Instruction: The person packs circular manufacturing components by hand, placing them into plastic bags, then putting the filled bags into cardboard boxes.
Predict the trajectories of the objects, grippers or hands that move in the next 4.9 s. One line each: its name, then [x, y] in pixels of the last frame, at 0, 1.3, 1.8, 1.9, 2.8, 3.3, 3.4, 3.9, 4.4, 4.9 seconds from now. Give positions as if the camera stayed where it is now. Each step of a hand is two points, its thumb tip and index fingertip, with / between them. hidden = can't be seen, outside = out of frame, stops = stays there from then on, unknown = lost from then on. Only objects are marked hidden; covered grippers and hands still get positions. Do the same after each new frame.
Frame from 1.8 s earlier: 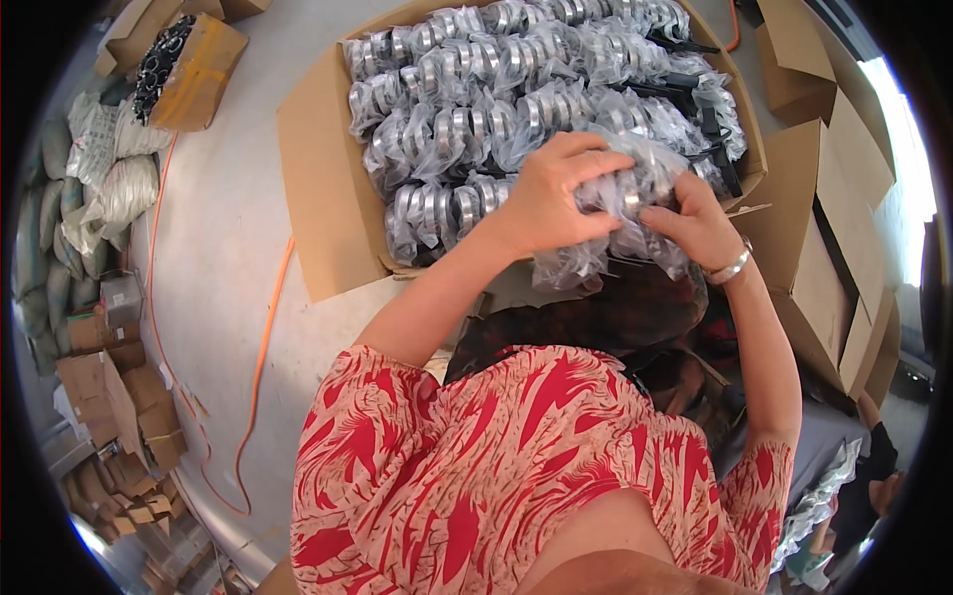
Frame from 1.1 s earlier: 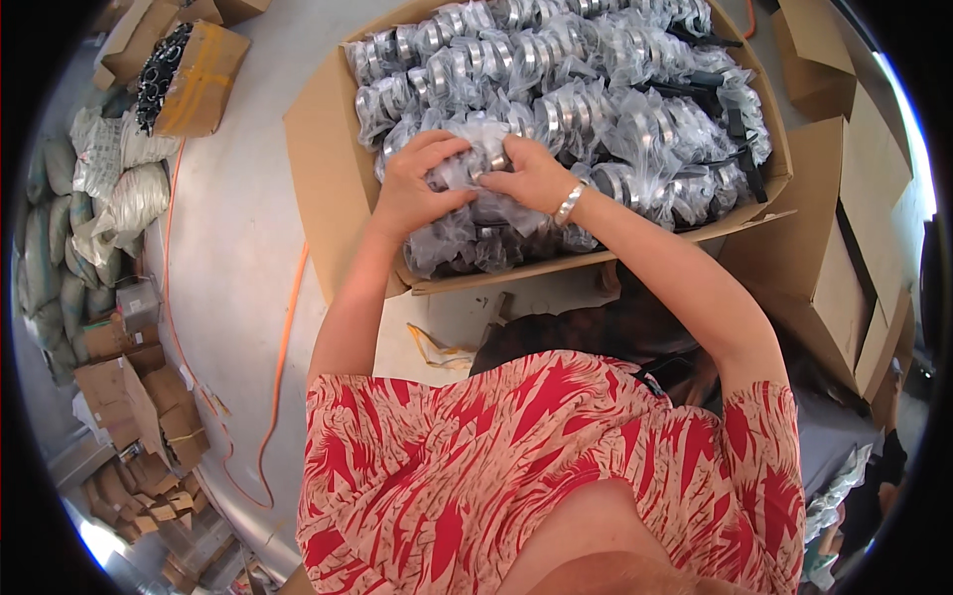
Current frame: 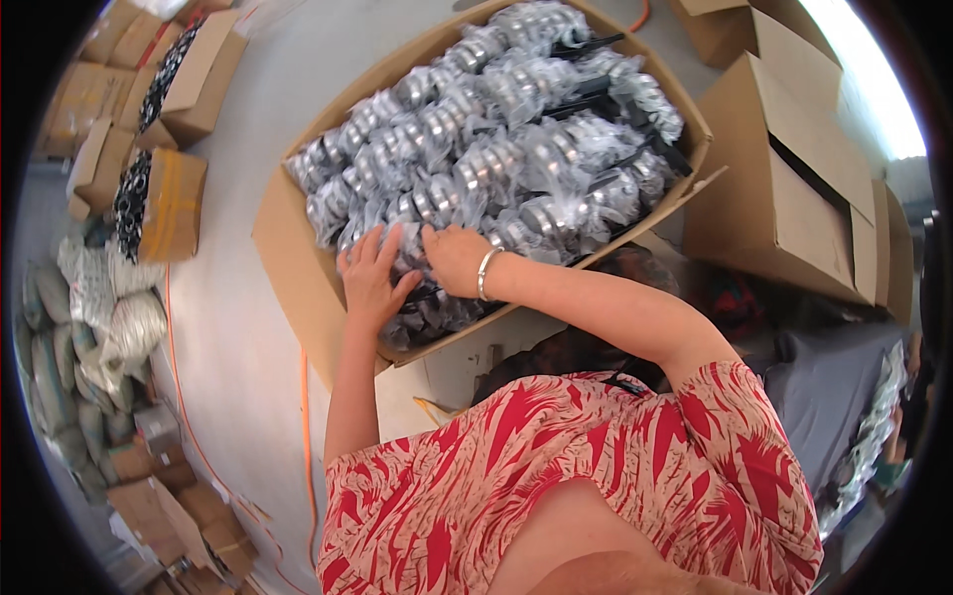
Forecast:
bagged metal ring: hidden [848, 467] [814, 436] [813, 448] [837, 426] [821, 419] [823, 421] [795, 439] [790, 443] [789, 448]
left hand: [419, 272]/[402, 229] [788, 403]/[801, 402] [802, 463]/[830, 461] [794, 461]/[817, 456] [768, 460]/[767, 450] [780, 448]/[777, 444] [765, 463]/[765, 459] [814, 433]/[825, 428] [806, 428]/[823, 428] [802, 434]/[816, 430]
right hand: [436, 274]/[435, 238] [849, 466]/[848, 467] [822, 451]/[826, 442] [825, 446]/[827, 436] [837, 454]/[838, 433] [830, 429]/[822, 422] [827, 430]/[817, 429] [829, 437]/[831, 427] [888, 386]/[893, 387] [871, 368]/[873, 375]

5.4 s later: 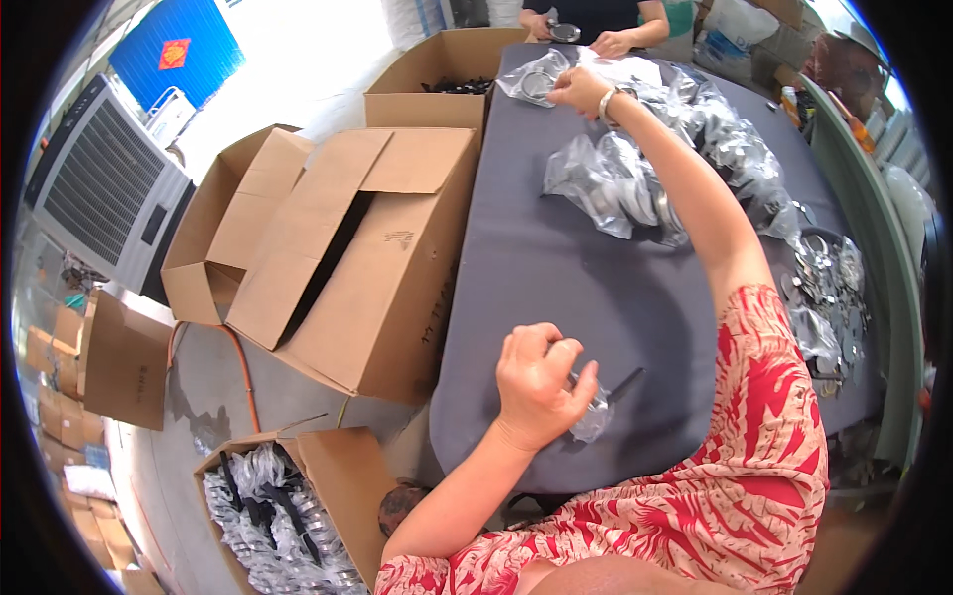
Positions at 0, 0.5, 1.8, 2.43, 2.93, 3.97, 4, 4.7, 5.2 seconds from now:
bundle of bagged metal rings: hidden hidden [578, 351] [575, 348] [584, 342] [591, 328] [595, 328] [584, 317] [580, 321]
bagged metal ring: hidden hidden [570, 169] [574, 259] hidden hidden hidden hidden hidden
left hand: [584, 366]/[575, 351] [586, 374]/[576, 356] [572, 335]/[564, 298] [573, 325]/[559, 276] [577, 329]/[566, 288] [578, 327]/[571, 277] [579, 326]/[572, 277] [577, 321]/[562, 268] [583, 329]/[566, 273]
right hand: [546, 111]/[561, 103] [519, 86]/[524, 80] [590, 216]/[577, 214] [581, 284]/[586, 274] [622, 220]/[613, 208] [629, 241]/[617, 231] [645, 225]/[630, 209] [602, 312]/[595, 286] [595, 335]/[593, 289]

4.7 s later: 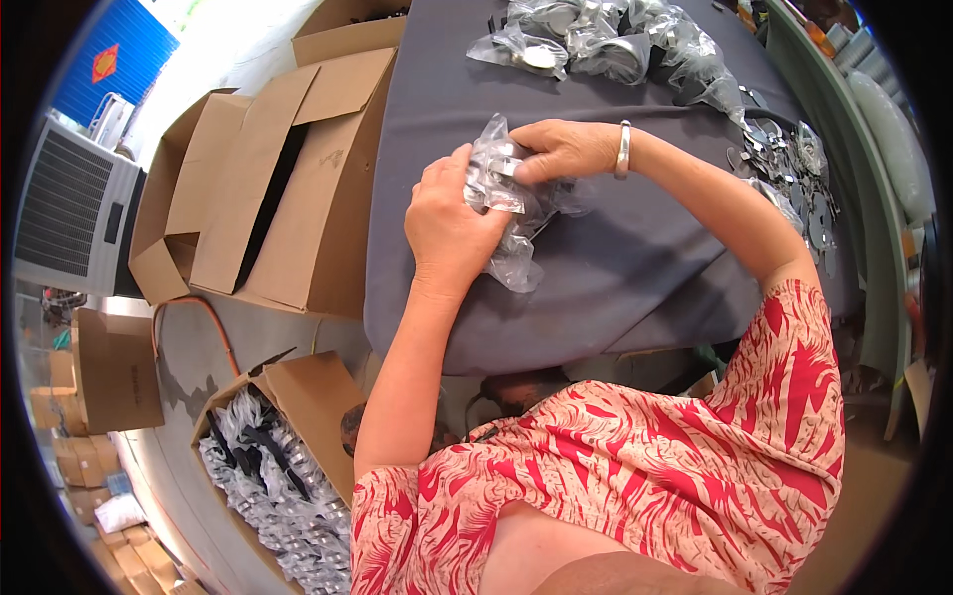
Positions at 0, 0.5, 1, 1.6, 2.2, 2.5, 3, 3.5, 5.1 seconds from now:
bundle of bagged metal rings: [503, 193] [498, 196] [499, 255] [319, 557] [343, 552] [326, 544] hidden hidden hidden
bagged metal ring: [524, 54] [524, 54] [524, 54] [524, 54] [524, 54] [524, 54] [524, 54] [514, 45] [537, 197]
left hand: [494, 196]/[468, 146] [500, 203]/[470, 149] [491, 295]/[453, 248] [330, 564]/[295, 562] [346, 569]/[318, 571] [352, 532]/[323, 531] [305, 466]/[266, 452] [475, 229]/[463, 196] [436, 295]/[409, 261]
right hand: [516, 182]/[512, 163] [512, 207]/[510, 165] [521, 262]/[481, 233] [328, 557]/[308, 536] [343, 542]/[327, 521] [311, 529]/[300, 518] [405, 244]/[402, 231] [543, 62]/[540, 61] [480, 187]/[503, 168]

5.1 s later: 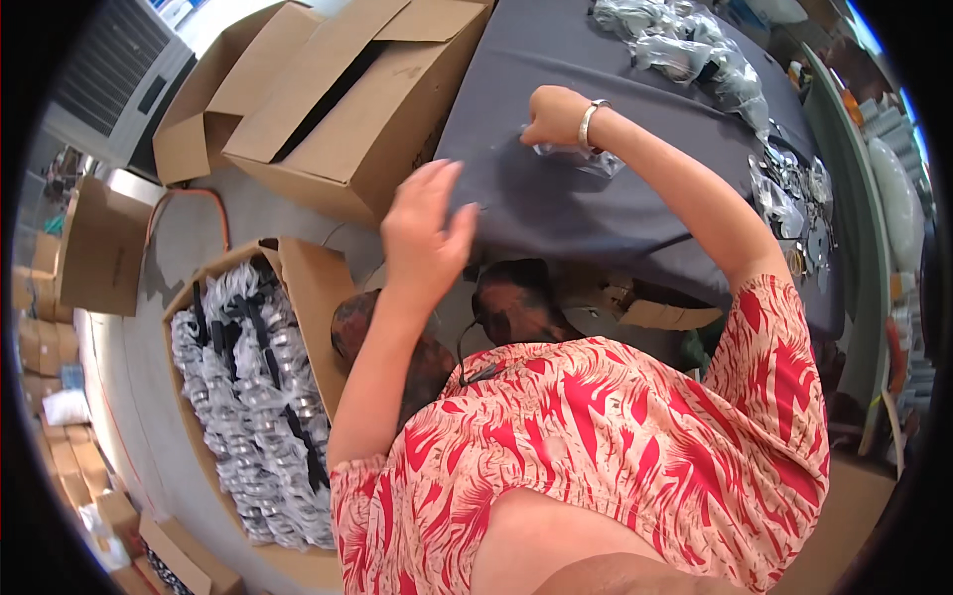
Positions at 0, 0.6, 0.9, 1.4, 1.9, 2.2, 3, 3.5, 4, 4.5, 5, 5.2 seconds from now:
bagged metal ring: [573, 152] [536, 148] [574, 157] [566, 160] [562, 168] [561, 173] hidden hidden hidden hidden hidden hidden
bagged metal ring: hidden [658, 52] [658, 52] [629, 65] [584, 122] [585, 136] hidden hidden hidden hidden hidden hidden
bundle of bagged metal rings: hidden hidden hidden hidden hidden hidden [555, 166] [558, 167] [569, 158] [560, 160] [572, 156] [568, 156]
bagged metal ring: hidden hidden hidden hidden hidden hidden [615, 36] [591, 50] [591, 128] hidden hidden hidden
bagged metal ring: hidden hidden hidden hidden hidden hidden hidden hidden hidden [620, 31] [605, 47] [598, 61]
left hand: [461, 211]/[445, 169] [521, 170]/[519, 130] [545, 157]/[552, 132] [542, 163]/[549, 146] [544, 157]/[549, 145] [545, 159]/[549, 152] [558, 163]/[556, 122] [554, 163]/[553, 125] [560, 157]/[552, 105] [558, 152]/[547, 105] [569, 161]/[563, 114] [565, 158]/[558, 109]
right hand: [520, 137]/[545, 128] [522, 187]/[525, 174] [595, 96]/[590, 81] [648, 50]/[643, 49] [582, 97]/[570, 89] [532, 125]/[571, 119] [556, 138]/[560, 137] [617, 66]/[615, 49] [562, 118]/[546, 107] [542, 95]/[538, 118] [604, 29]/[617, 33] [606, 80]/[592, 17]

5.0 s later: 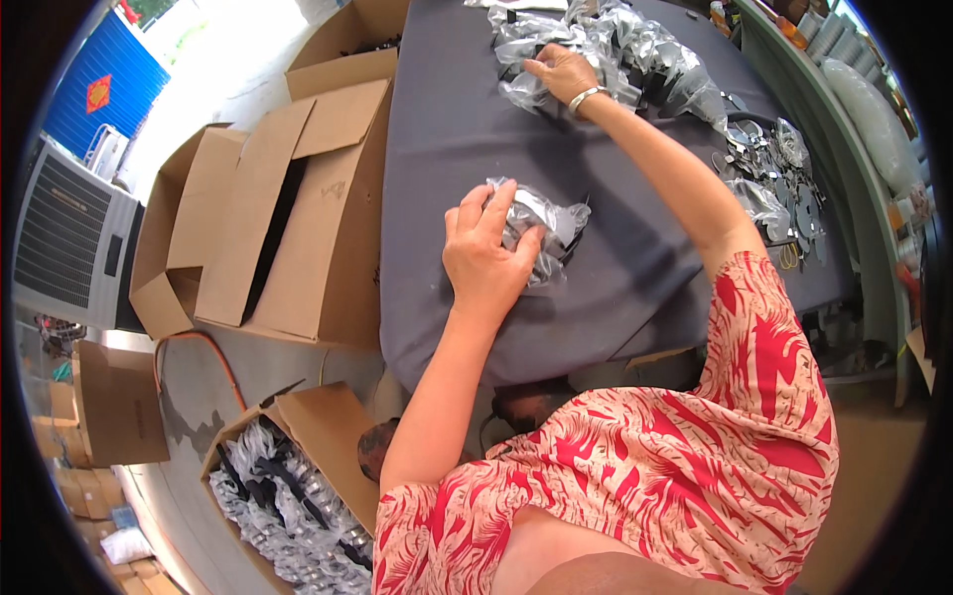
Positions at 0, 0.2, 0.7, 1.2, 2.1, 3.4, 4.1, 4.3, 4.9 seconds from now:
bundle of bagged metal rings: [533, 228] [529, 229] [502, 224] [526, 226] [528, 223] [529, 210] [528, 220] [525, 227] [522, 234]
bagged metal ring: [532, 85] [529, 119] [511, 198] hidden hidden hidden hidden hidden hidden
bagged metal ring: hidden hidden [606, 96] [606, 96] [576, 96] [545, 175] hidden hidden hidden
left hand: [531, 231]/[512, 188] [526, 232]/[504, 186] [516, 233]/[462, 174] [512, 242]/[509, 188] [521, 242]/[514, 189] [518, 235]/[511, 182] [519, 241]/[487, 179] [517, 247]/[487, 182] [517, 264]/[479, 210]
right hand: [525, 64]/[538, 61] [543, 129]/[508, 65] [515, 204]/[498, 191] [508, 151]/[518, 167] [583, 65]/[579, 65] [522, 147]/[521, 153] [535, 210]/[507, 199] [535, 217]/[506, 205] [539, 240]/[507, 210]

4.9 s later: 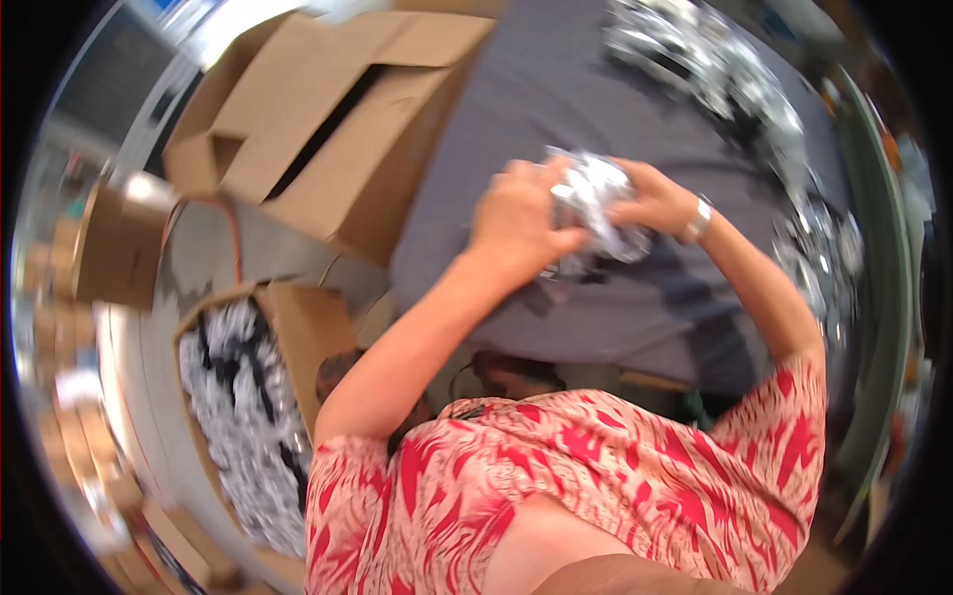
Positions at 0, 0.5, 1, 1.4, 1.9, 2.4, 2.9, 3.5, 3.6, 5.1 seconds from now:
bundle of bagged metal rings: [593, 205] [412, 286] [261, 417] [266, 395] [271, 424] [271, 432] [241, 506] [282, 521] [280, 519] hidden
left hand: [575, 230]/[563, 164] [427, 323]/[368, 269] [287, 433]/[234, 421] [297, 409]/[242, 397] [294, 437]/[247, 424] [294, 447]/[250, 436] [259, 510]/[226, 508] [300, 529]/[272, 524] [299, 528]/[272, 523] [260, 522]/[224, 507]
right hand: [606, 218]/[586, 177] [437, 300]/[403, 243] [274, 417]/[246, 394] [277, 406]/[254, 376] [277, 425]/[258, 400] [279, 435]/[260, 409] [246, 505]/[236, 487] [289, 516]/[270, 502] [289, 515]/[269, 500] [254, 416]/[247, 399]

